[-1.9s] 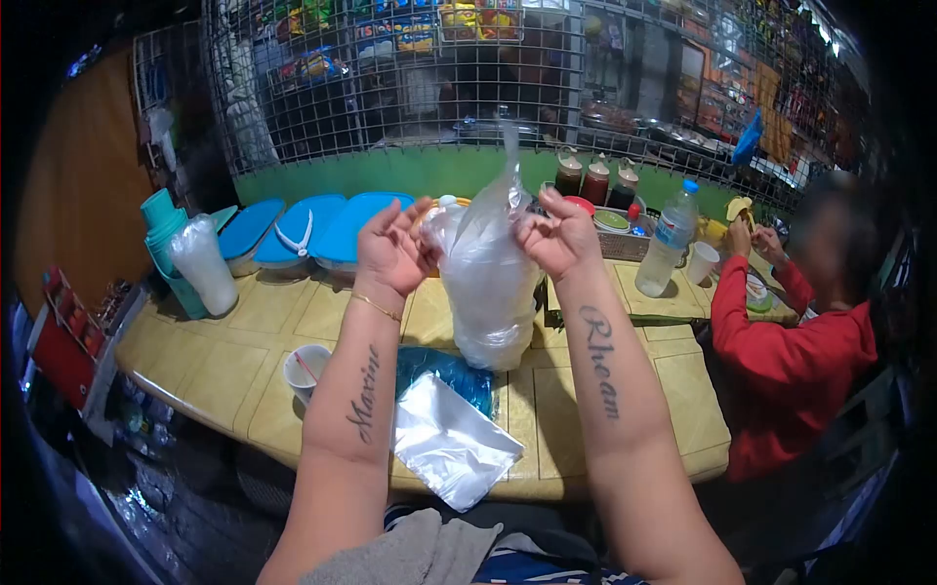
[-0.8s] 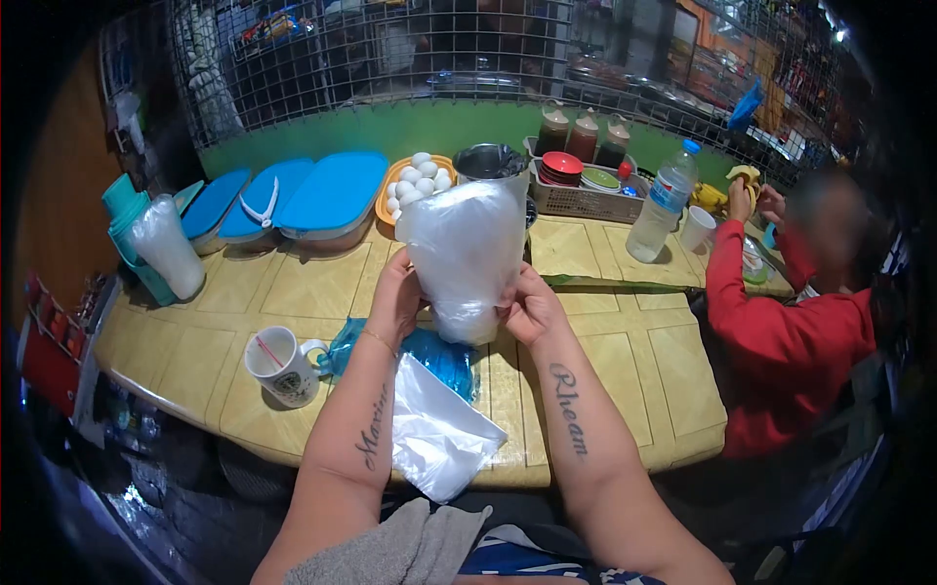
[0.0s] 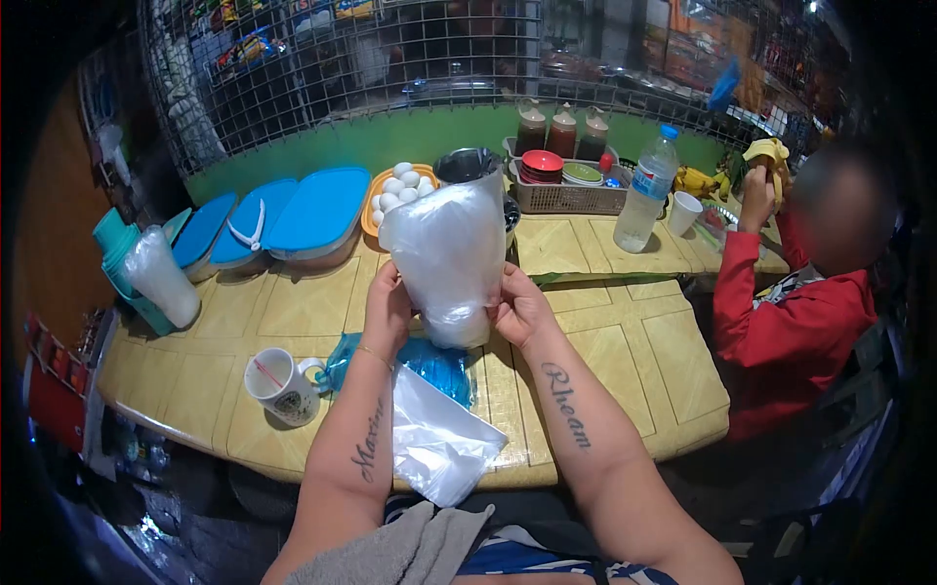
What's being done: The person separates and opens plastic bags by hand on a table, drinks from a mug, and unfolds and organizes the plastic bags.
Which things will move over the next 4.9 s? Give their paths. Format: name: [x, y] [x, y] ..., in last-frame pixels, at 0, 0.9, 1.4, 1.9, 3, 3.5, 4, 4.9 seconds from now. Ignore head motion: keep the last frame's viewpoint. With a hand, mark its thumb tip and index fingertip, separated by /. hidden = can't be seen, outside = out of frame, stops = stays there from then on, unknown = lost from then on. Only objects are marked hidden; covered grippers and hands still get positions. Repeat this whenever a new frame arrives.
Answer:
left hand: [413, 267]/[425, 259] [405, 269]/[416, 257] [405, 266]/[424, 262] [410, 268]/[424, 261] [417, 278]/[423, 266] [413, 273]/[424, 263] [399, 267]/[410, 261] [417, 286]/[413, 267]
right hand: [495, 266]/[490, 263] [502, 270]/[498, 265] [504, 270]/[498, 265] [504, 270]/[499, 266] [505, 270]/[500, 265] [505, 270]/[499, 266] [493, 290]/[493, 290] [460, 300]/[483, 262]

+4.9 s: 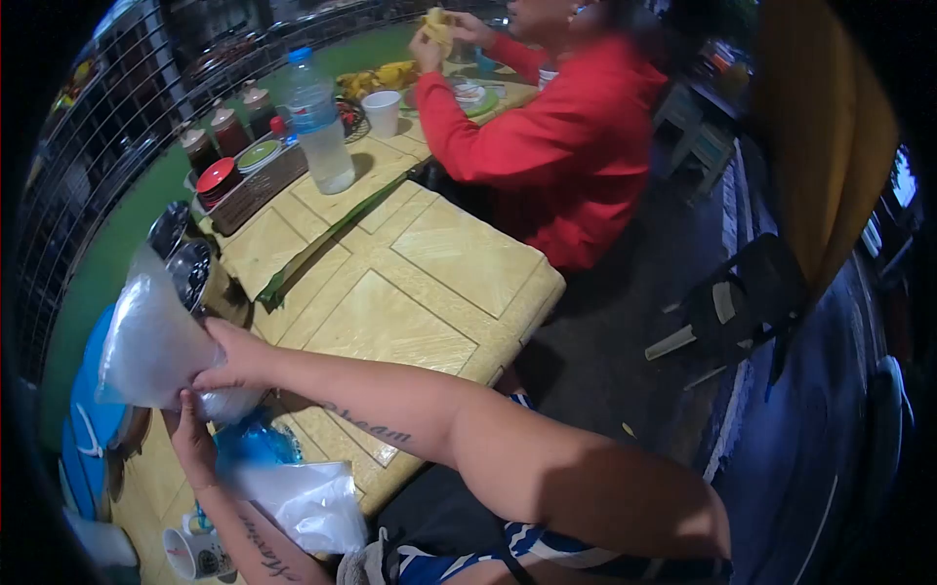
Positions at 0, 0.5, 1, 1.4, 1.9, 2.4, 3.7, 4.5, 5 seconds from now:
bundle of opened clear plastic bags: [168, 348] [165, 346] [171, 346] [173, 346] [174, 345] [171, 342] [168, 356] [152, 367] [142, 373]
single clear plastic bag: hidden hidden hidden hidden hidden hidden hidden [250, 464] [278, 466]
left hand: [181, 395]/[174, 375] [186, 386]/[172, 368] [189, 384]/[171, 369] [187, 380]/[170, 366] [186, 382]/[175, 369] [183, 386]/[166, 366] [189, 392]/[164, 369] [161, 406]/[163, 420] [208, 417]/[205, 419]
right hand: [202, 388]/[202, 330] [199, 378]/[199, 327] [226, 308]/[218, 335] [227, 315]/[220, 342] [230, 324]/[231, 342] [234, 347]/[230, 351] [234, 431]/[228, 422] [247, 428]/[233, 426] [280, 464]/[271, 454]

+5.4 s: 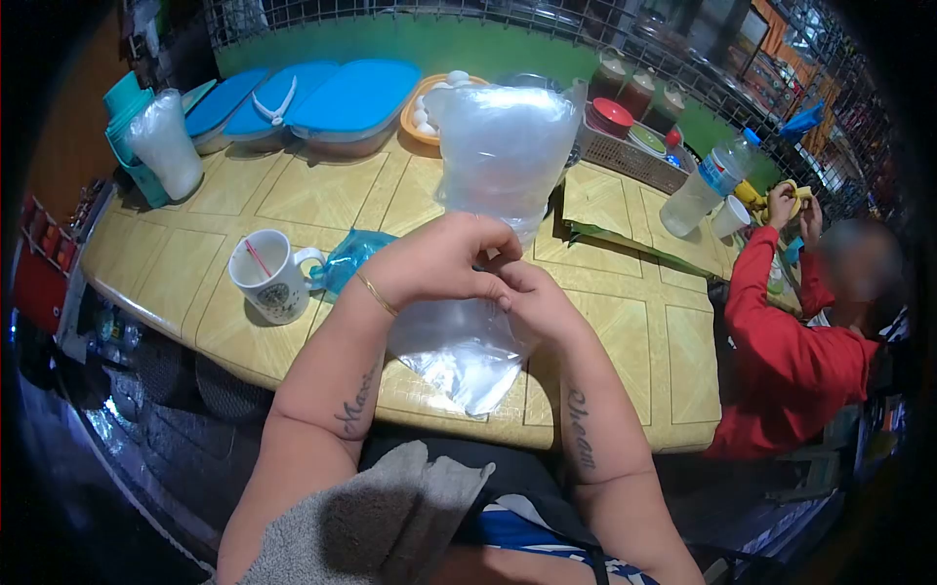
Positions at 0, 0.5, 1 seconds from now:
single clear plastic bag: [463, 329] [468, 312] [494, 219]
left hand: [505, 289]/[512, 255] [496, 258]/[495, 239] [462, 169]/[456, 173]
right hand: [484, 290]/[483, 289] [506, 266]/[509, 241] [543, 239]/[542, 233]

